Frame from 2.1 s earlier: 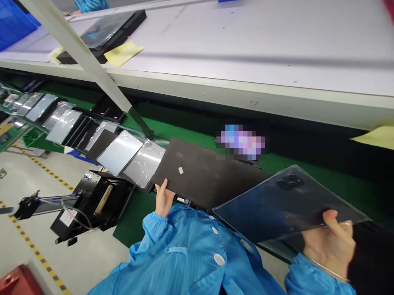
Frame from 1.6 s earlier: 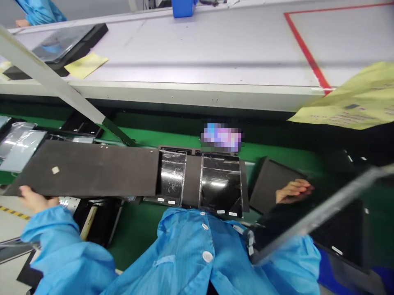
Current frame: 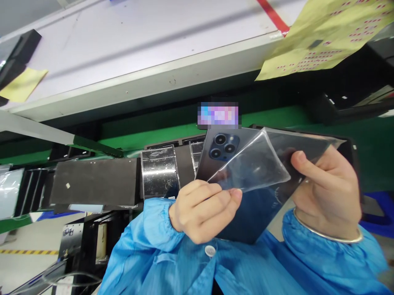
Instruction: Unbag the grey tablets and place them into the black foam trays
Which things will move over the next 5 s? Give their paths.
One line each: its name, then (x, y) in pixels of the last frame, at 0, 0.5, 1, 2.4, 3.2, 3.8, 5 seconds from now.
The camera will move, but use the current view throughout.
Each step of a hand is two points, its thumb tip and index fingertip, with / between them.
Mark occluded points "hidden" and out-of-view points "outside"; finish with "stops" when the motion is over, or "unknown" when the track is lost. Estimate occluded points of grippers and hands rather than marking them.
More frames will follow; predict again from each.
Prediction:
grey tablet in clear film: (259, 180) (263, 184) (247, 190) (224, 189) (241, 187) (268, 192) (274, 197)
right hand: (288, 149)/(293, 146) (290, 188)/(307, 175) (292, 210)/(299, 200) (281, 202)/(274, 193) (279, 199)/(262, 187) (328, 185)/(297, 188) (270, 165)/(269, 174)

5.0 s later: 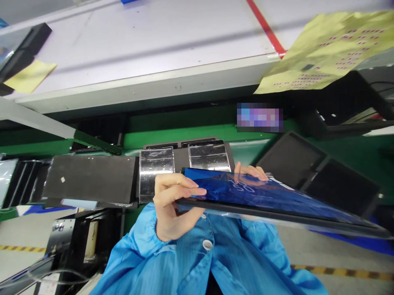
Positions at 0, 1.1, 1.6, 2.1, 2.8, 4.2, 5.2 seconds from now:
grey tablet in clear film: (265, 201) (247, 194) (355, 199) (300, 172) (275, 172) (273, 176) (273, 176)
grey tablet in clear film: (259, 117) (259, 117) (259, 117) (259, 117) (259, 117) hidden (205, 170)
left hand: (205, 195)/(191, 193) (256, 171)/(243, 156) (332, 172)/(293, 154) (299, 165)/(278, 159) (271, 177)/(254, 166) (265, 171)/(248, 166) (184, 172)/(183, 168)
right hand: (263, 172)/(262, 180) (272, 161)/(279, 157) unknown

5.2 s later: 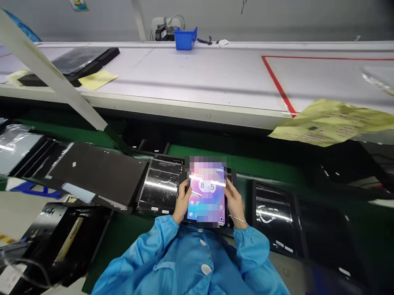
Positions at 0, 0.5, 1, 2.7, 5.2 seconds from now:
grey tablet in clear film: (207, 193) (211, 194) (217, 195) (216, 183) (261, 208)
left hand: (192, 186)/(190, 183) (199, 186)/(195, 182) (206, 191)/(203, 185) (157, 139)/(159, 140) (179, 176)/(181, 167)
right hand: (223, 186)/(224, 177) (227, 185)/(230, 179) (237, 188)/(237, 183) (201, 132)/(201, 133) (279, 201)/(281, 197)

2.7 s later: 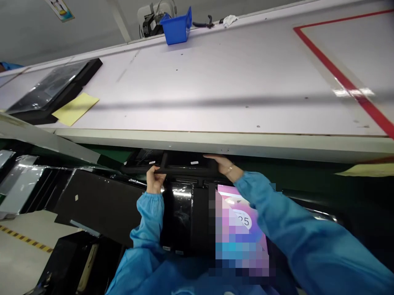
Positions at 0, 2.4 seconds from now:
grey tablet in clear film: (241, 229) outside
left hand: (160, 162)/(162, 162) (187, 276)/(190, 250)
right hand: (212, 152)/(212, 151) outside

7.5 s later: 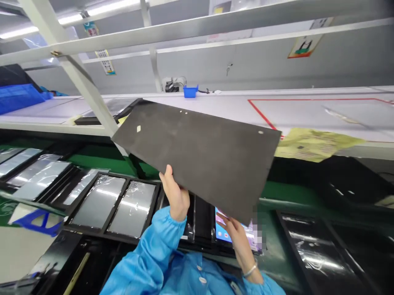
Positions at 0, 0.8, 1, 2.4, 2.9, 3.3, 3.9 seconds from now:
long black foam tray with small sticker: (198, 156) (199, 120) stops
grey tablet in clear film: (237, 229) (239, 214) (238, 214) (249, 202) (259, 199) (257, 226) (229, 205)
left hand: (166, 162)/(168, 157) (222, 204)/(215, 202) (225, 208)/(218, 208) unknown

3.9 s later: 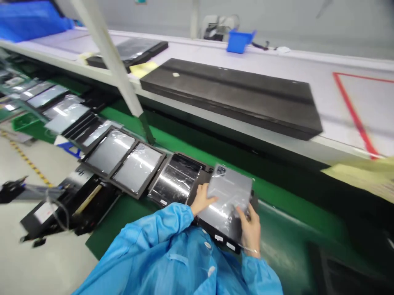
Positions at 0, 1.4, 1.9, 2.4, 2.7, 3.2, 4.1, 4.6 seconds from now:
grey tablet in clear film: (227, 201) (134, 161) (146, 165) stops
grey tablet in clear film: (225, 240) (223, 209) (228, 208) (230, 208) (255, 225) (286, 250) (288, 253) (295, 254)
left hand: (216, 200)/(212, 188) (157, 159)/(158, 154) (223, 199)/(217, 187) unknown
right hand: (238, 207)/(245, 202) (229, 212)/(241, 213) (241, 207)/(243, 209) (239, 214)/(240, 201) (261, 235)/(254, 228) (280, 258)/(282, 254) (282, 263)/(284, 259) (285, 262)/(288, 259)

